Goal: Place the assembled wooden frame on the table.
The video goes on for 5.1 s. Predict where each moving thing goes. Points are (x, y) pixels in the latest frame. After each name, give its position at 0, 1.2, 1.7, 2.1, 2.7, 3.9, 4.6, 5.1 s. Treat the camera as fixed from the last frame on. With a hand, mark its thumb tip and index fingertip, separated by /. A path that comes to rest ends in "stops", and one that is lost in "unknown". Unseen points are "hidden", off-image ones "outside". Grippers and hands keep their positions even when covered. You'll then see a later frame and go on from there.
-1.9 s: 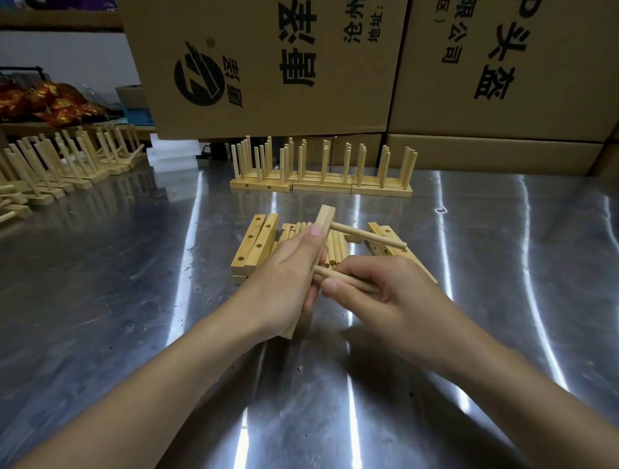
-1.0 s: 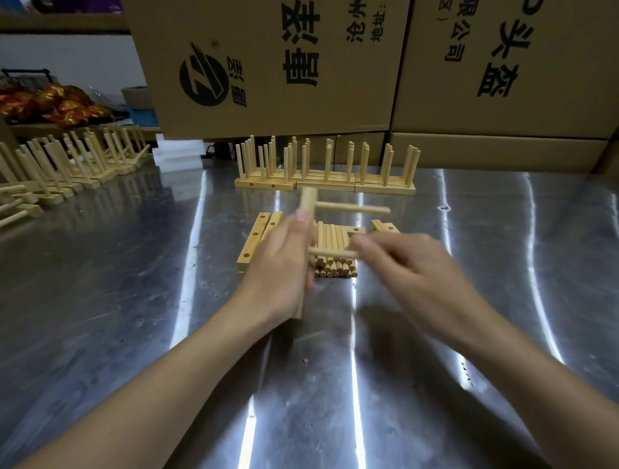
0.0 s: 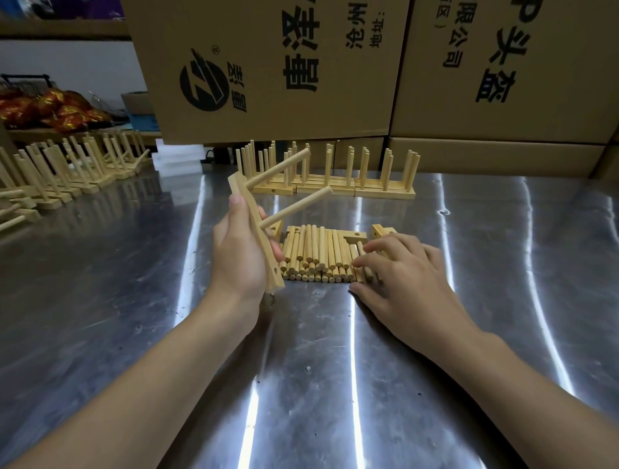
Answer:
wooden base bar with peg: (257, 232) (258, 232) (256, 232) (273, 244) (300, 255) (300, 247) (294, 248) (301, 247)
wooden dowel: (296, 207) (298, 210) (296, 211) (302, 208) (325, 212) (349, 242) (341, 243) (348, 250)
wooden dowel: hidden (361, 261) (363, 249) (348, 226) (352, 234) (314, 302) (302, 299) (306, 302)
left hand: (231, 193)/(267, 215) (235, 192)/(268, 217) (232, 193)/(266, 217) (257, 206)/(290, 226) (292, 216)/(321, 241) (287, 201)/(319, 234) (280, 202)/(310, 239) (289, 202)/(313, 238)
right hand: (351, 286)/(352, 265) (341, 288)/(344, 265) (372, 252)/(366, 244) (388, 232)/(389, 212) (377, 234)/(371, 220) (316, 302)/(334, 323) (306, 301)/(332, 318) (311, 294)/(323, 327)

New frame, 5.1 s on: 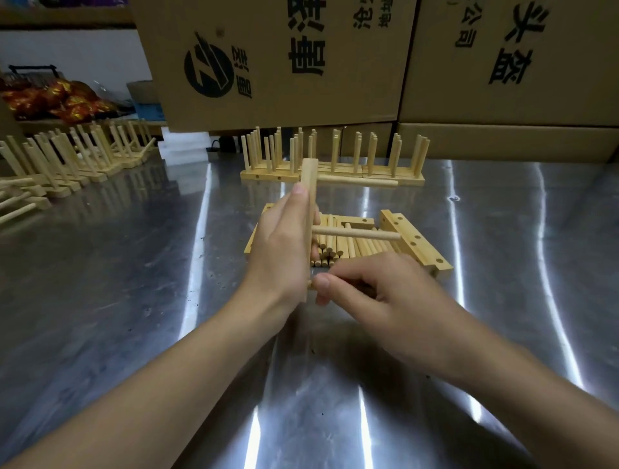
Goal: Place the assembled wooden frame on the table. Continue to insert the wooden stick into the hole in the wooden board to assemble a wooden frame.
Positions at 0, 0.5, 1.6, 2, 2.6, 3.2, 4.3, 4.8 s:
wooden base bar with peg: (308, 230) (296, 233) (310, 229) (328, 235) (335, 240) (307, 210) (333, 178) (333, 179)
wooden dowel: (356, 233) (342, 232) (362, 224) (381, 245) (384, 253) (340, 169) (336, 158) (334, 157)
wooden dowel: (313, 284) (311, 284) (365, 288) (373, 308) (378, 314) (388, 200) (362, 160) (358, 158)
left hand: (296, 184)/(321, 221) (281, 185)/(310, 220) (296, 181)/(329, 230) (318, 185)/(347, 238) (322, 193)/(347, 243) (280, 182)/(317, 197) (349, 233)/(363, 255) (354, 239)/(316, 265)
right hand: (319, 276)/(330, 310) (318, 277)/(321, 306) (382, 228)/(337, 233) (426, 197)/(342, 228) (404, 216)/(350, 230) (354, 221)/(344, 227) (353, 183)/(360, 181) (378, 180)/(396, 195)

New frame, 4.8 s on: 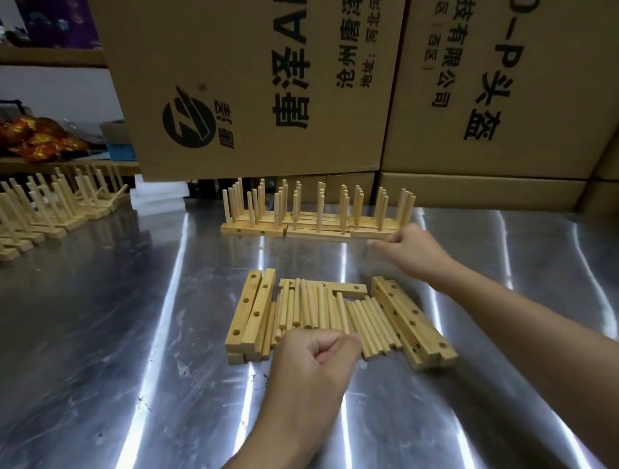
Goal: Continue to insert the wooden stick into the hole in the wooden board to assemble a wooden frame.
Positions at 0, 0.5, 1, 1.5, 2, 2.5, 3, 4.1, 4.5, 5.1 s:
wooden bar with three holes: (244, 308) (244, 308) (246, 312) (236, 248) (362, 333) (371, 388) (363, 415) stops
wooden dowel: hidden hidden hidden hidden hidden hidden hidden (303, 283) (364, 315) (408, 331)
left hand: (358, 336)/(315, 370) (313, 309)/(280, 366) (242, 296)/(229, 324) (221, 257)/(240, 274) (322, 318)/(332, 354) (341, 392)/(336, 370) (230, 287)/(205, 334) (277, 273)/(284, 262) (318, 301)/(323, 280) (330, 407)/(325, 362)
right hand: (370, 241)/(391, 259) (461, 319)/(479, 365) (446, 333)/(457, 363) (445, 332)/(455, 362) (433, 370)/(446, 285) (433, 390)/(420, 359) (515, 302)/(531, 351) (504, 334)/(489, 350) (443, 367)/(432, 340) (433, 346)/(425, 335)

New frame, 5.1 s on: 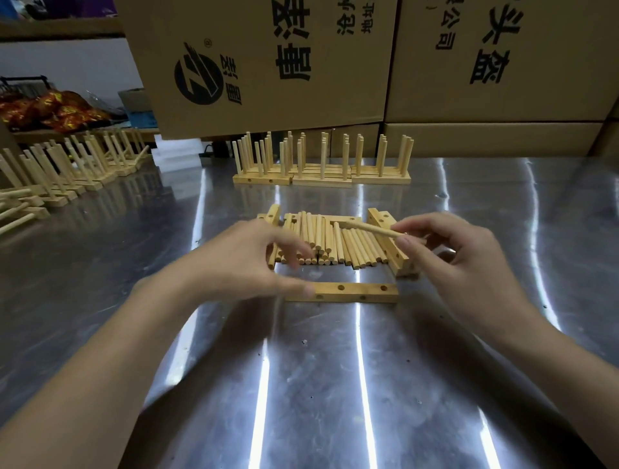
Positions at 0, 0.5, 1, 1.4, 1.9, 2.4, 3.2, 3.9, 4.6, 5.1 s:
wooden bar with three holes: (341, 291) (316, 252) (330, 269) (341, 281) (343, 284) (362, 253) (364, 244) (372, 251) (384, 256) (299, 232)
wooden dowel: (379, 230) (392, 215) (383, 222) (397, 241) (393, 244) (399, 244) (402, 234) (433, 263) (435, 270) (327, 174)
left hand: (315, 288)/(314, 261) (312, 208)/(328, 212) (330, 226)/(342, 214) (349, 240)/(357, 222) (354, 239)/(361, 225) (365, 238)/(379, 208) (367, 237)/(381, 202) (371, 241)/(384, 266) (393, 253)/(381, 284) (291, 197)/(318, 219)
right hand: (399, 241)/(392, 231) (415, 228)/(404, 213) (409, 230)/(399, 211) (393, 237)/(389, 240) (394, 239)/(399, 268) (397, 231)/(391, 260) (400, 224)/(399, 255) (490, 169)/(388, 209) (483, 176)/(388, 224) (449, 193)/(408, 216)

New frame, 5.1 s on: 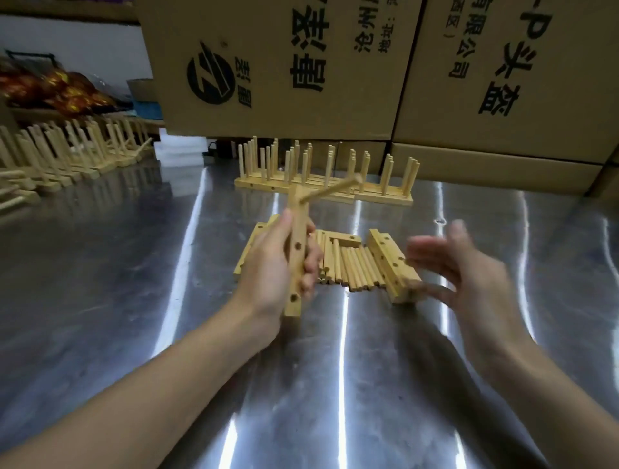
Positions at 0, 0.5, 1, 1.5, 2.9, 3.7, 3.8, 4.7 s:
wooden bar with three holes: (296, 249) (223, 220) (227, 222) (231, 222) (293, 253) (307, 267) (308, 268) (320, 276)
wooden dowel: (330, 191) (210, 151) (221, 153) (229, 152) (316, 184) (361, 216) (367, 224) (384, 240)
wooden dowel: hidden (353, 261) (354, 263) (354, 273) (333, 257) (351, 277) (351, 278) (367, 289)
left hand: (290, 211)/(316, 236) (217, 191)/(235, 203) (216, 190)/(240, 205) (222, 189)/(245, 206) (293, 214)/(317, 238) (314, 224)/(338, 253) (317, 225)/(341, 253) (329, 224)/(348, 261)
right hand: (453, 224)/(408, 241) (343, 282)/(353, 271) (358, 269)/(365, 274) (378, 251)/(374, 250) (339, 275)/(337, 265) (338, 279)/(335, 272) (337, 279)/(334, 271) (330, 277)/(339, 308)

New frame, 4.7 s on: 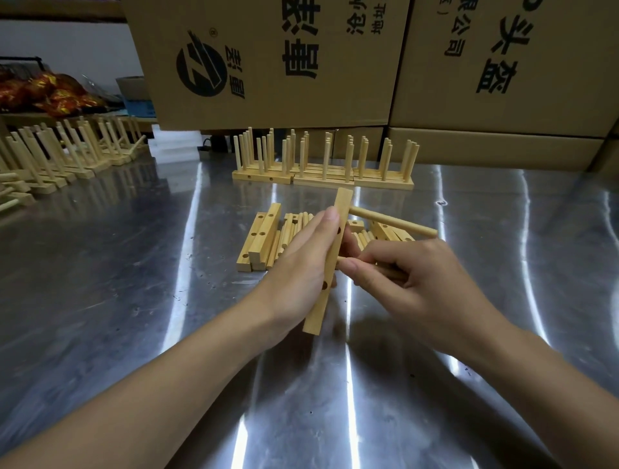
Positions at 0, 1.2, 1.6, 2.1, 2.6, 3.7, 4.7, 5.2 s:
wooden bar with three holes: (329, 261) (294, 246) (333, 277) (337, 283) (333, 285) (343, 293) (330, 279) (337, 286)
wooden dowel: (393, 221) (342, 196) (397, 238) (401, 246) (396, 248) (409, 262) (391, 234) (400, 246)
wooden dowel: (378, 270) (343, 243) (385, 292) (386, 299) (380, 300) (395, 318) (382, 291) (384, 300)
left hand: (336, 207)/(357, 246) (291, 191)/(315, 233) (341, 215)/(355, 271) (348, 221)/(356, 279) (344, 225)/(360, 285) (359, 233)/(359, 290) (337, 219)/(350, 271) (346, 228)/(355, 284)
right hand: (340, 260)/(352, 291) (392, 251)/(350, 244) (400, 231)/(349, 233) (402, 247)/(358, 251) (400, 249)/(355, 252) (458, 176)/(363, 211) (475, 195)/(374, 207) (453, 208)/(365, 226)

